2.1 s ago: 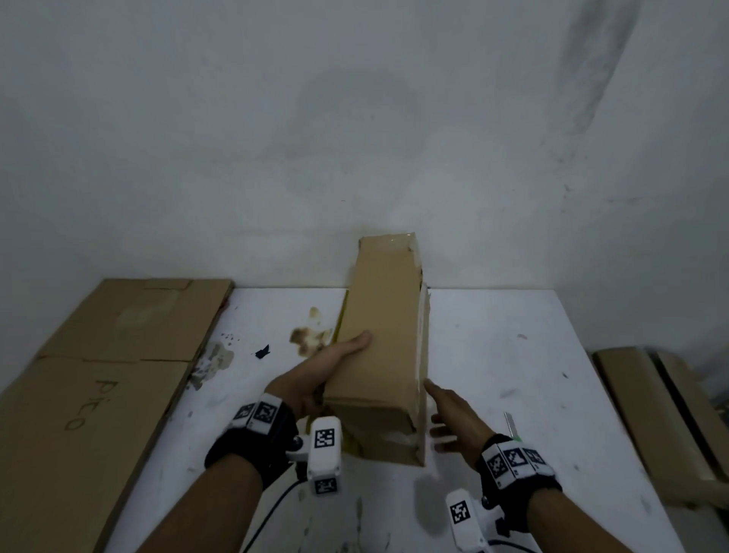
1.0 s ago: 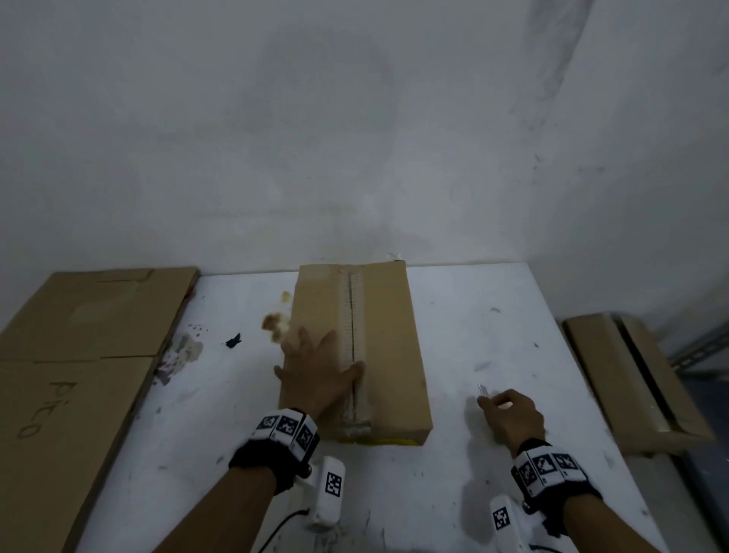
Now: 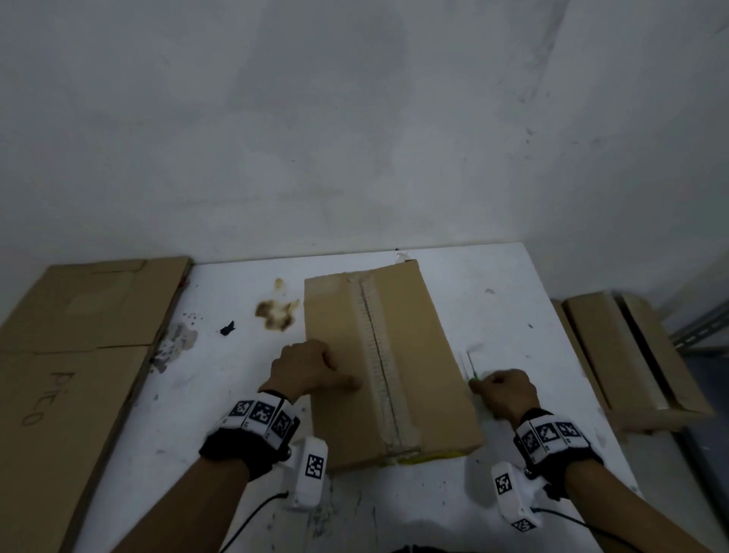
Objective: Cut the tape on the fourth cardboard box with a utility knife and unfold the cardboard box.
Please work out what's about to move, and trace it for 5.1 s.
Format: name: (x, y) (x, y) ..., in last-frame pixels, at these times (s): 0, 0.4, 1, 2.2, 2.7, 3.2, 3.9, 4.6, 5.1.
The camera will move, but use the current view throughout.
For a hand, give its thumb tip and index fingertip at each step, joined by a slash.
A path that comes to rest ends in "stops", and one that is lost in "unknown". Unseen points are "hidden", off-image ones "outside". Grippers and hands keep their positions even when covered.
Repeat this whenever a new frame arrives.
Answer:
brown cardboard box: (384, 365) (377, 360) (375, 360) (383, 360) (381, 359) (380, 358) (371, 366) (361, 395) (365, 394)
green utility knife: (475, 379) (435, 307) (352, 283) hidden (416, 443) (418, 344) (418, 326) (415, 337) (417, 320)
left hand: (362, 379)/(328, 373) (347, 341)/(331, 322) (346, 344)/(320, 278) (344, 344)/(321, 281) (346, 339)/(322, 297) (377, 337)/(331, 299) (382, 349)/(321, 297) (369, 394)/(363, 312) (376, 351)/(376, 286)
right hand: (469, 383)/(485, 402) (434, 317)/(442, 320) (356, 291)/(357, 281) (410, 423)/(412, 421) (428, 453)/(426, 452) (428, 349)/(423, 353) (418, 334)/(423, 341) (418, 346)/(424, 353) (418, 327)/(407, 327)

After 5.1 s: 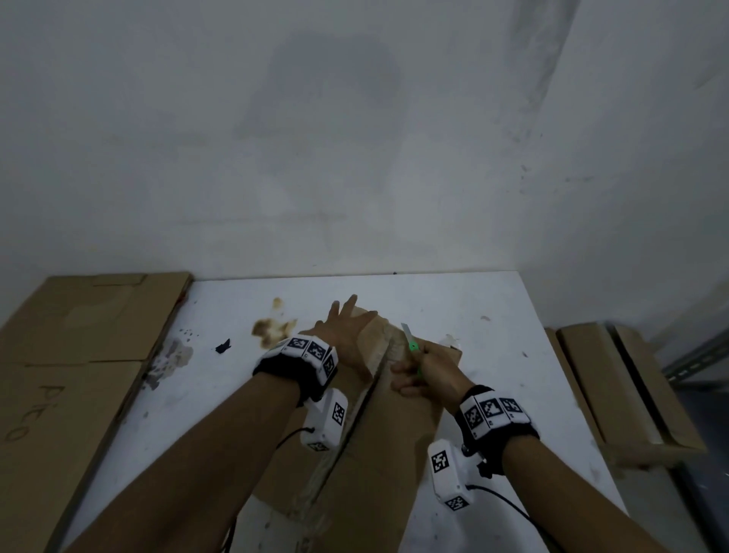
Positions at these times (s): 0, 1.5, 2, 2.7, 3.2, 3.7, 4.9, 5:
brown cardboard box: (359, 418) (367, 407) (366, 405) (366, 403) (367, 400) (361, 402) (358, 392) (359, 393)
green utility knife: (413, 345) (409, 308) (403, 315) (399, 313) (410, 323) (402, 330) (387, 372) (391, 395)
left hand: (372, 375)/(374, 309) (373, 372)/(359, 305) (375, 375)/(370, 298) (375, 381)/(369, 323) (375, 372)/(368, 316) (383, 364)/(367, 308) (357, 417)/(309, 370) (360, 418)/(307, 371)
right hand: (414, 352)/(403, 352) (418, 308)/(417, 318) (409, 316)/(410, 323) (404, 308)/(405, 319) (421, 316)/(418, 325) (409, 336)/(411, 348) (392, 379)/(398, 393) (394, 406)/(398, 424)

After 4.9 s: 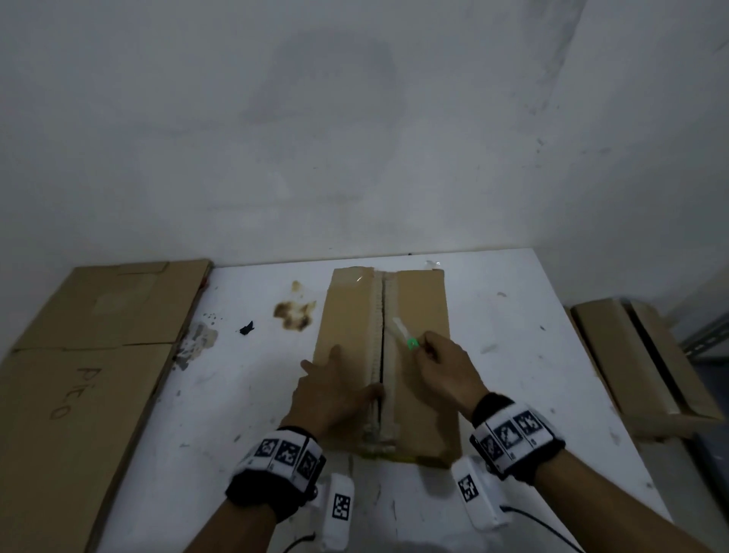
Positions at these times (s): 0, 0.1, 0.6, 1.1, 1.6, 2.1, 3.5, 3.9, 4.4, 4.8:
brown cardboard box: (384, 363) (385, 363) (386, 357) (369, 348) (370, 344) (367, 343) (364, 344) (366, 343) (362, 346) (354, 354)
green utility knife: (411, 342) (417, 363) (424, 374) (408, 320) (462, 394) (457, 422) (432, 396) (440, 426) (397, 363) (400, 364)
left hand: (384, 386)/(333, 345) (386, 387)/(332, 347) (384, 400)/(337, 355) (393, 413)/(377, 372) (381, 445)/(422, 364) (382, 441)/(403, 371) (388, 428)/(406, 364) (386, 438)/(403, 367) (392, 431)/(379, 387) (350, 396)/(334, 404)
right hand: (417, 349)/(424, 361) (420, 373)/(426, 389) (428, 377)/(425, 357) (417, 322)/(420, 332) (465, 398)/(465, 415) (456, 420)/(457, 437) (436, 408)/(440, 424) (449, 425)/(451, 443) (399, 363)/(411, 377) (404, 367)/(415, 384)

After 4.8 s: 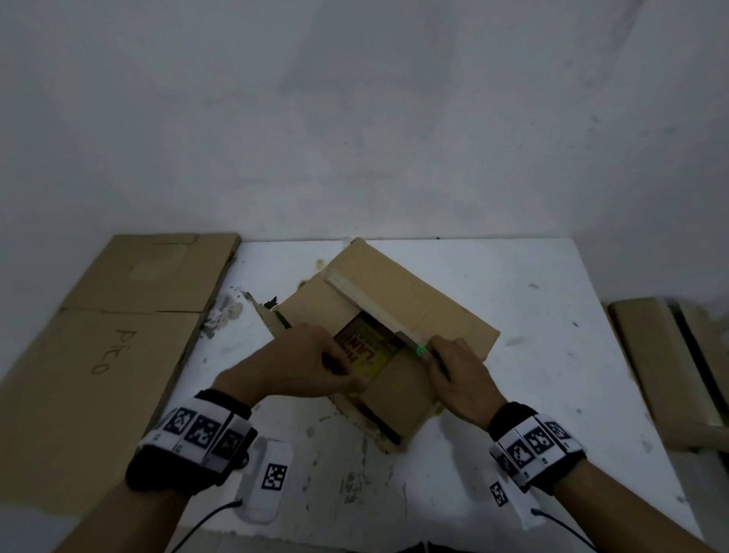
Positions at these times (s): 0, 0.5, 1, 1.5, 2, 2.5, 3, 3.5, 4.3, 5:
brown cardboard box: (374, 336) (385, 334) (390, 331) (395, 333) (397, 335) (397, 336) (395, 337) (394, 339) (379, 360) (382, 355)
green utility knife: (420, 350) (479, 351) (461, 404) (459, 400) (469, 400) (459, 391) (479, 394) (512, 378) (446, 315) (461, 373)
left hand: (367, 379)/(351, 384) (402, 340)/(422, 317) (423, 360)/(472, 312) (426, 363)/(471, 314) (427, 358)/(472, 313) (423, 358)/(471, 314) (429, 365)/(470, 315) (426, 372)/(467, 320) (378, 328)/(331, 295) (404, 329)/(384, 303)
right hand: (425, 353)/(434, 372) (483, 355)/(483, 373) (473, 399)/(459, 394) (470, 405)/(474, 416) (484, 402)/(486, 418) (465, 395)/(473, 403) (493, 403)/(496, 410) (521, 375)/(532, 399) (418, 340)/(447, 327) (425, 395)/(424, 390)

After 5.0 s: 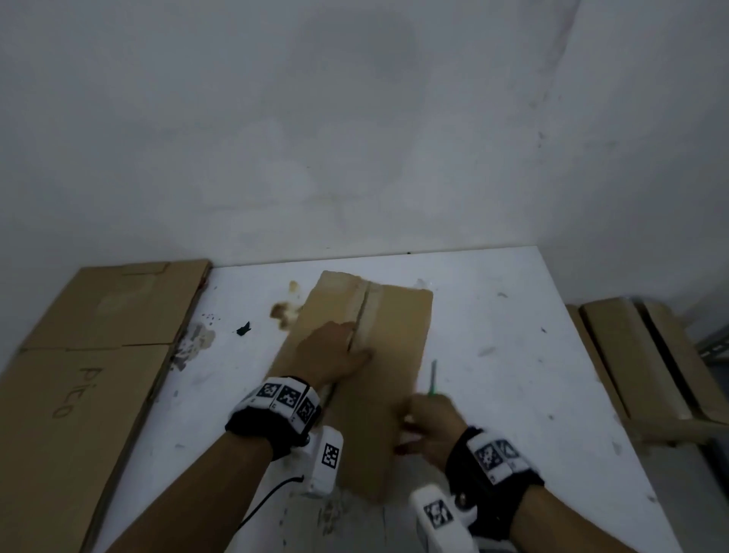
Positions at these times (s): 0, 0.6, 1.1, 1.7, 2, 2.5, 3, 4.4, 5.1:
brown cardboard box: (353, 376) (332, 367) (322, 354) (320, 358) (321, 359) (320, 359) (319, 358) (317, 359) (312, 360)
green utility knife: (432, 389) (447, 319) (422, 383) (429, 375) (418, 390) (411, 403) (431, 386) (497, 421) (504, 428)
left hand: (374, 349)/(354, 323) (382, 416)/(383, 336) (390, 399)/(385, 346) (365, 431)/(376, 364) (365, 428)/(376, 363) (367, 429)/(376, 364) stops
right hand: (397, 414)/(397, 409) (423, 338)/(441, 334) (399, 409)/(415, 403) (429, 381)/(425, 384) (423, 376)/(421, 393) (418, 390)/(420, 409) (434, 377)/(438, 394) (503, 412)/(507, 432) (507, 407)/(522, 429)

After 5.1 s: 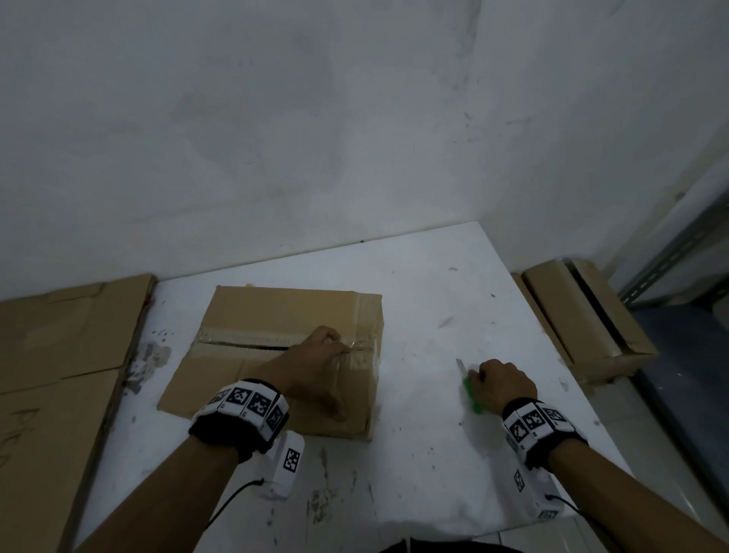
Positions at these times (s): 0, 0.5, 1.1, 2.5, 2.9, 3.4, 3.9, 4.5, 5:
brown cardboard box: (279, 355) (274, 359) (267, 400) (287, 394) (287, 377) (294, 367) (296, 372) (297, 362) (304, 376)
left hand: (344, 416)/(348, 346) (347, 407)/(348, 343) (205, 482)/(205, 404) (236, 408)/(219, 328) (234, 397)/(195, 315) (242, 385)/(209, 321) (239, 389)/(210, 340) (243, 384)/(210, 330) (233, 395)/(209, 351)
right hand: (470, 369)/(485, 386) (378, 334)/(384, 362) (297, 474)/(315, 412) (338, 347)/(345, 315) (344, 256)/(363, 278) (344, 247)/(357, 256) (353, 281)/(375, 276) (339, 333)/(360, 296) (311, 382)/(341, 311)

